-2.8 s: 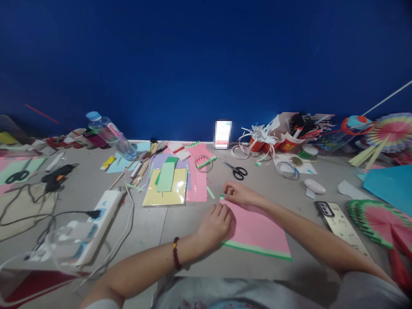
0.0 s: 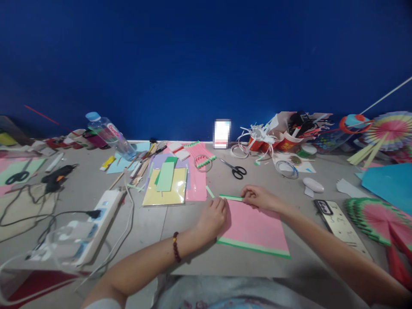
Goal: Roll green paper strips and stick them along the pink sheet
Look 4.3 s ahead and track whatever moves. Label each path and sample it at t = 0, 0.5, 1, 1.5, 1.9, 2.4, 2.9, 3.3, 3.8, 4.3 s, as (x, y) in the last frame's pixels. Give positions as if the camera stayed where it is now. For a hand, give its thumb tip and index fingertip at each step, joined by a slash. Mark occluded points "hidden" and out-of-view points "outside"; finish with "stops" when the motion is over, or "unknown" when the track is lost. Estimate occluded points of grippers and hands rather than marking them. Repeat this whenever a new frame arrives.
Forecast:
left hand: (224, 212)/(225, 202) (225, 211)/(227, 201) (224, 211)/(226, 204) (226, 212)/(226, 205) (226, 212)/(227, 203) (229, 212)/(227, 204) (239, 217)/(238, 202) stops
right hand: (243, 201)/(243, 198) (245, 201)/(245, 199) (245, 201)/(245, 199) (247, 201)/(245, 200) (247, 201)/(245, 199) (246, 200)/(246, 199) (247, 200)/(247, 199) (252, 202)/(251, 199) (253, 201)/(251, 200) (253, 209)/(242, 199)

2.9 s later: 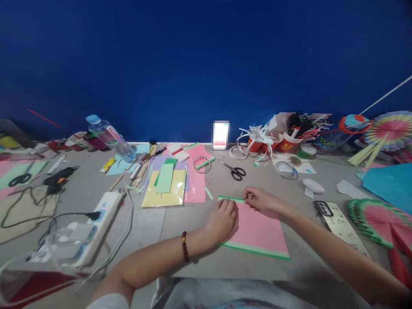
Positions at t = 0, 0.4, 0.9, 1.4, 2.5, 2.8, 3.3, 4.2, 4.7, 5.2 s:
left hand: (238, 219)/(236, 204) (238, 219)/(239, 202) (238, 219)/(239, 202) (238, 219)/(238, 204) (227, 221)/(225, 208) (226, 223)/(225, 209) (227, 224)/(225, 208) (197, 189)/(198, 187) (147, 176)/(151, 170) (145, 169)/(147, 170)
right hand: (246, 201)/(245, 200) (251, 203)/(249, 200) (252, 203)/(249, 201) (251, 211)/(241, 200) (255, 218)/(253, 204) (252, 206)/(247, 200) (207, 191)/(203, 186) (208, 189)/(206, 186) (211, 186)/(208, 186) (213, 183)/(210, 183)

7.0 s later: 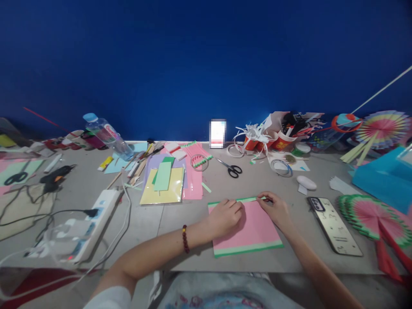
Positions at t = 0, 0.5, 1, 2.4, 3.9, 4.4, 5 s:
thin roll of double-sided tape: (200, 163) (200, 163) (200, 163) (200, 163) (200, 163) (200, 163) (209, 156)
short light green paper strip: (251, 199) (252, 200) (252, 199) (259, 198) (225, 180) (225, 186) (216, 173)
left hand: (239, 219)/(240, 213) (244, 218)/(246, 212) (244, 218)/(247, 210) (243, 217)/(246, 210) (229, 184)/(227, 191) (228, 188)/(228, 194) (216, 174)/(218, 178)
right hand: (259, 199)/(259, 199) (259, 199)/(258, 198) (259, 199)/(257, 197) (264, 200)/(261, 196) (227, 202)/(218, 199) (213, 167)/(206, 166) (211, 162)/(209, 162)

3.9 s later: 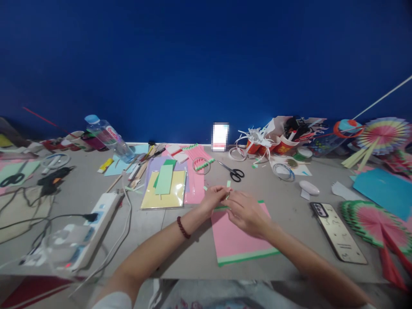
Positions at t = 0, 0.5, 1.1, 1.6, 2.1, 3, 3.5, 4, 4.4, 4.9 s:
thin roll of double-sided tape: (202, 167) (202, 167) (212, 159) (217, 169) (223, 168) (228, 177) (224, 181) stops
short light green paper strip: (229, 185) (228, 190) (219, 177) (219, 174) (221, 174) (206, 164) (207, 163) (213, 170) (213, 167) (216, 173)
left hand: (234, 188)/(230, 195) (232, 193)/(232, 199) (220, 178)/(222, 183) (219, 178)/(220, 181) (221, 177)/(221, 182) (208, 162)/(206, 162) (205, 159)/(203, 162) (210, 166)/(213, 163) (213, 166)/(211, 167) (214, 170)/(214, 171)
right hand: (231, 207)/(222, 204) (216, 171)/(209, 169) (214, 166)/(212, 166) (221, 174)/(221, 170) (224, 171)/(222, 163) (227, 168)/(232, 170) (220, 177)/(225, 179) stops

